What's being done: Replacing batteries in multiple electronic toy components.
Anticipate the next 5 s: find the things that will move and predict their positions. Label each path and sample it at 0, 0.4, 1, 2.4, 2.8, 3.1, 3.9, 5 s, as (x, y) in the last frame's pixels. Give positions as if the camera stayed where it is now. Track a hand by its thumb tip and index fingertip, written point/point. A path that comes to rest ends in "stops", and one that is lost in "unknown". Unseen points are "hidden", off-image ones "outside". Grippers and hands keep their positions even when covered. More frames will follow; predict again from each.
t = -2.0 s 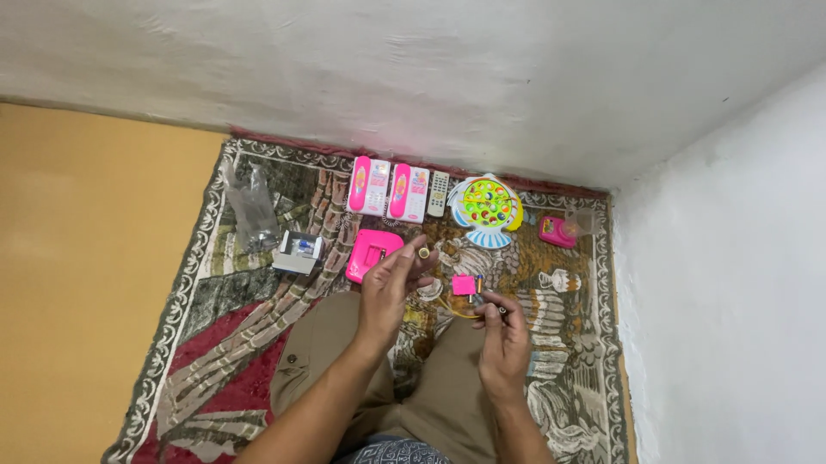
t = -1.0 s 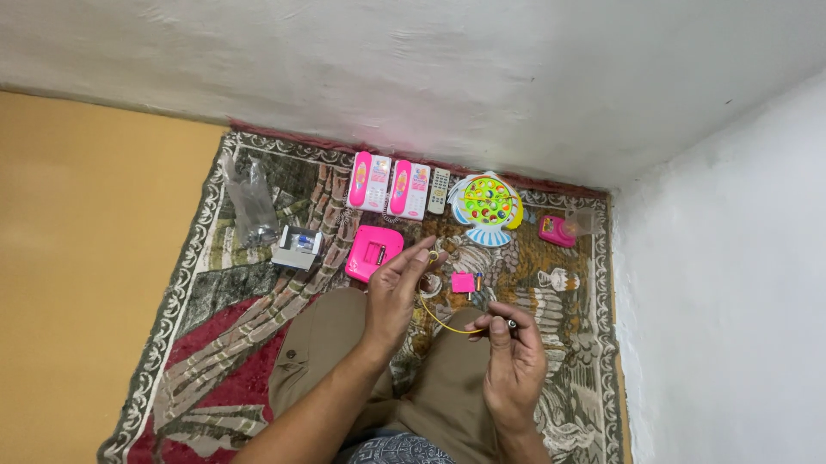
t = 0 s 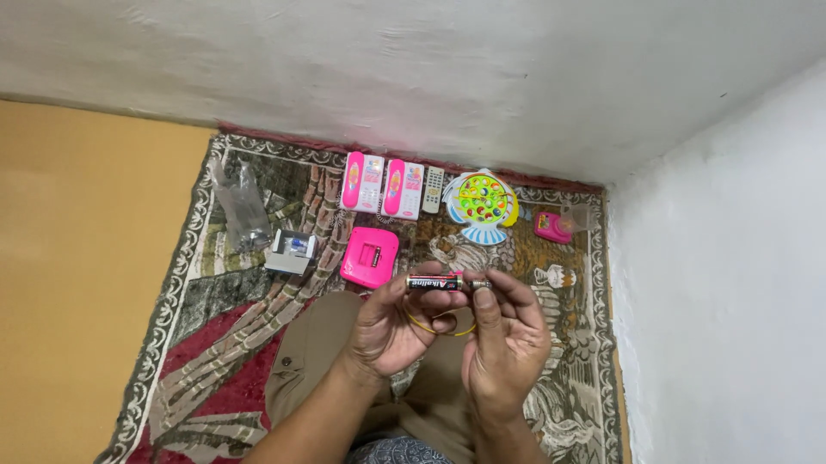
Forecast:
pink toy laptop: (369, 256) (369, 256) (369, 256) (369, 256) (377, 247) (378, 248) (435, 191) (422, 225)
black alkaline AA battery: (434, 282) (435, 283) (437, 283) (485, 317) (476, 319) (473, 324) hidden (485, 270)
yellow wire tester with bulb: (441, 333) (441, 333) (443, 333) (460, 353) (456, 348) (453, 347) (454, 339) (469, 311)
left hand: (397, 280)/(435, 267) (398, 282)/(436, 267) (401, 282)/(439, 267) (407, 295)/(410, 297) (376, 264)/(373, 277) (367, 262)/(358, 282) (391, 206)/(386, 197) (417, 239)/(395, 205)
right hand: (488, 298)/(495, 276) (482, 297)/(488, 275) (484, 296)/(491, 275) (484, 318)/(490, 316) (473, 319)/(476, 310) (469, 322)/(473, 314) (476, 321)/(487, 310) (493, 265)/(499, 256)

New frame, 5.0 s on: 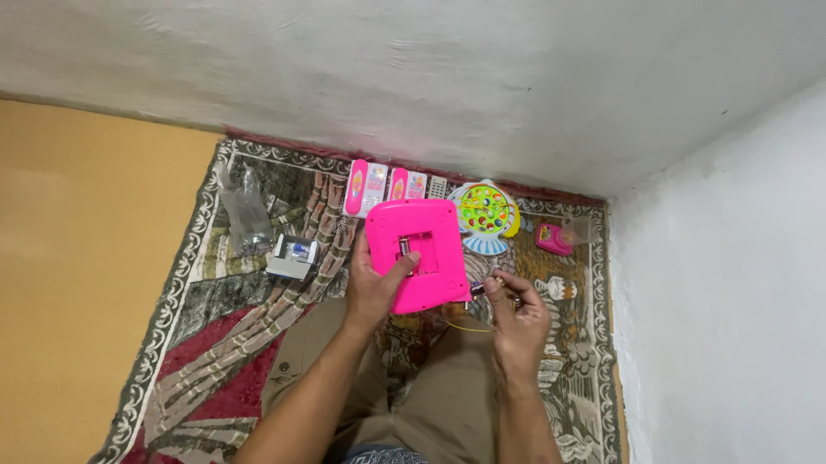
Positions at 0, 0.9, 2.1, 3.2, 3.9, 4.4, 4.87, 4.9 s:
pink toy laptop: (417, 254) (436, 276) (437, 277) (412, 294) (370, 263) (366, 269) stops
black alkaline AA battery: (483, 287) (443, 274) (439, 279) (415, 292) (372, 261) (367, 267) stops
yellow wire tester with bulb: (466, 329) hidden hidden (460, 338) (442, 357) stops
left hand: (416, 255)/(394, 220) (445, 291)/(417, 230) (444, 294)/(400, 230) (389, 285)/(387, 281) (359, 270)/(359, 270) (364, 278)/(336, 290) (414, 309)/(418, 287) (414, 310)/(416, 289)
right hand: (491, 283)/(497, 274) (441, 271)/(458, 251) (451, 261)/(450, 246) (492, 292)/(475, 289) (477, 345)/(474, 331) stops

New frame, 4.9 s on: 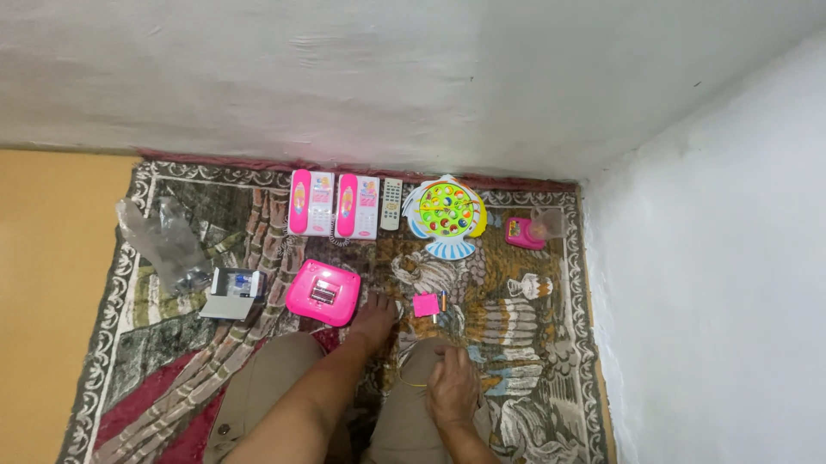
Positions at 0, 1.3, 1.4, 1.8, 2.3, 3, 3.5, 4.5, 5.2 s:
black alkaline AA battery: hidden (354, 294) (349, 298) (344, 299) (359, 298) (365, 300) (360, 313) (347, 346) (351, 346)
yellow wire tester with bulb: (416, 384) (418, 381) (419, 380) (422, 361) (380, 375) (380, 379) (370, 390) (349, 420) (353, 419)
left hand: (387, 318)/(388, 296) (345, 290)/(335, 265) (339, 291)/(351, 273) (328, 300)/(342, 276) (335, 299)/(361, 279) (353, 303)/(367, 281) (324, 317)/(362, 295) (304, 345)/(349, 327) (310, 348)/(353, 328)
right hand: (442, 361)/(440, 351) (451, 361)/(445, 342) (452, 363)/(444, 343) (456, 346)/(454, 328) (431, 369)/(427, 350) (424, 368)/(422, 349) (423, 364)/(431, 334) (393, 369)/(399, 343) (390, 368)/(398, 342)

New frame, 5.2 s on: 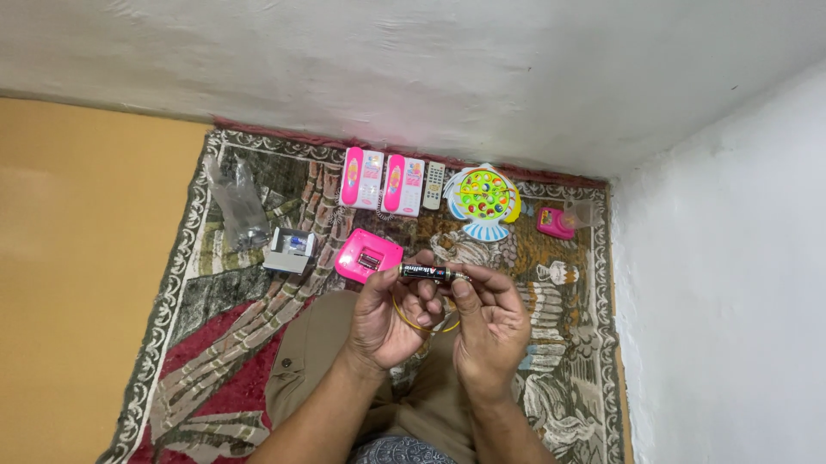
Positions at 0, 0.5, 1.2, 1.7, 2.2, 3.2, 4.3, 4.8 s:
pink toy laptop: (368, 256) (368, 256) (368, 256) (368, 256) (368, 256) (383, 224) (511, 266) (483, 282)
black alkaline AA battery: (369, 259) (369, 259) (369, 259) (369, 259) (369, 259) (375, 233) (485, 270) (491, 286)
black alkaline AA battery: (425, 272) (425, 273) (427, 271) (439, 297) (475, 296) (464, 301) (499, 292) (469, 290)
yellow wire tester with bulb: (426, 330) (427, 329) (428, 327) (442, 353) (451, 343) (448, 335) (460, 345) hidden
left hand: (389, 271)/(427, 257) (390, 272)/(426, 258) (391, 270)/(427, 258) (433, 307)/(443, 310) (408, 283)/(408, 281) (366, 250)/(357, 252) (428, 270)/(418, 251) (443, 280)/(434, 258)
right hand: (461, 288)/(468, 269) (462, 287)/(466, 268) (461, 281)/(465, 265) (448, 286)/(447, 278) (475, 304)/(481, 300) (462, 305)/(466, 299) (504, 313)/(513, 299) (471, 310)/(484, 304)

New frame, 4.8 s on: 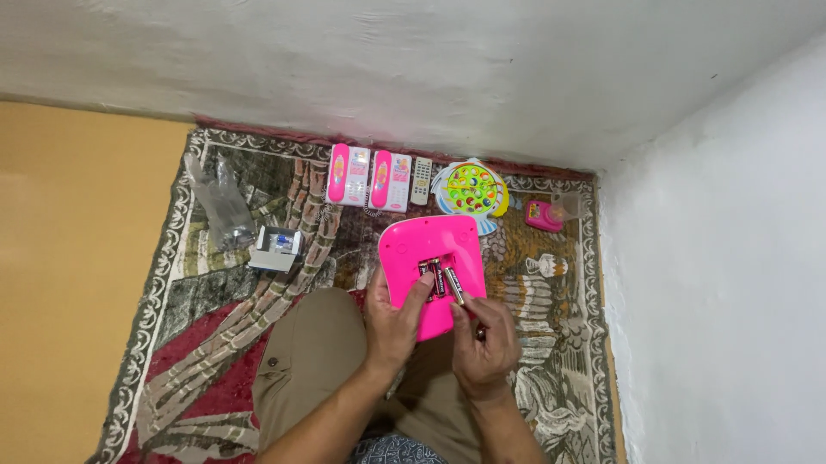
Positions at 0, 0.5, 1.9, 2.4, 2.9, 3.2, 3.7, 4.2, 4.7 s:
pink toy laptop: (432, 275) (427, 279) (429, 259) (423, 269) (412, 277) (393, 245) (401, 198) (407, 209) (404, 231)
pink battery cover: (448, 270) (448, 270) (448, 270) (448, 270) (448, 270) (448, 270) (449, 275) (466, 272) (490, 269)
black alkaline AA battery: (438, 278) (432, 280) (432, 258) (424, 266) (415, 278) (395, 244) (401, 197) (408, 209) (405, 230)
black alkaline AA battery: (454, 285) (449, 281) (452, 264) (441, 271) (427, 287) (403, 259) (405, 233) (416, 235) (416, 238)
yellow wire tester with bulb: hidden hidden (446, 354) (441, 359) (434, 360) (442, 331) (450, 301) (462, 312) (478, 328)
left hand: (428, 276)/(419, 254) (426, 277)/(420, 260) (439, 264)/(426, 241) (435, 281)/(421, 256) (410, 279)/(409, 267) (380, 257)/(376, 246) (374, 229)/(382, 229) (352, 232)/(385, 232) (383, 247)/(386, 237)
right hand: (457, 305)/(470, 298) (445, 307)/(465, 289) (458, 286)/(475, 259) (450, 290)/(468, 268) (436, 295)/(446, 285) (485, 265)/(483, 267) (448, 289)/(457, 262) (455, 277)/(460, 272) (498, 280)/(496, 277)

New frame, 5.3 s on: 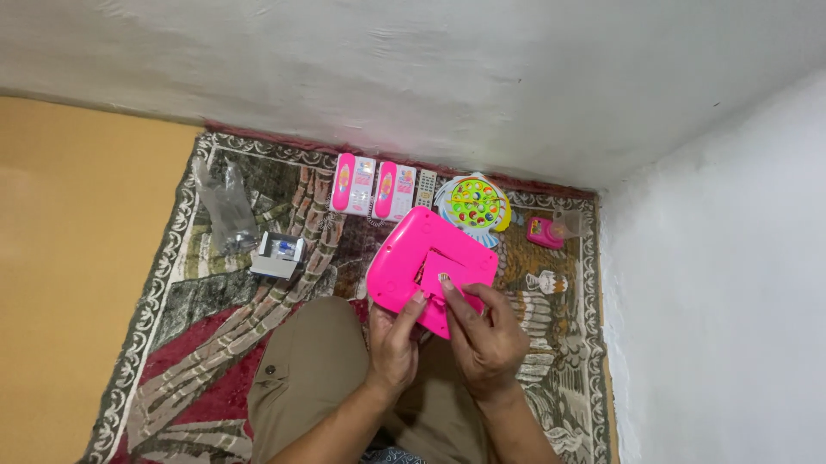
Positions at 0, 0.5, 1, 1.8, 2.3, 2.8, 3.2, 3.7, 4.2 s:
pink toy laptop: (431, 271) (430, 272) (422, 274) (419, 292) (422, 300) (435, 282) (442, 287) (454, 291) (467, 265)
pink battery cover: (443, 275) (439, 274) (427, 275) (424, 290) (426, 291) hidden hidden hidden hidden
left hand: (419, 297)/(415, 275) (413, 300)/(417, 286) (415, 298)/(414, 281) (416, 302)/(415, 288) (399, 293)/(407, 286) (409, 289)/(418, 282) (447, 364)/(441, 386) (437, 297)/(438, 306) (459, 272)/(457, 276)
right hand: (448, 305)/(451, 284) (453, 310)/(445, 280) (442, 314)/(433, 278) (440, 295)/(459, 277) (465, 314)/(457, 294) (461, 301)/(454, 309) (461, 305)/(449, 316) (479, 303)/(468, 307) (538, 245)/(561, 231)

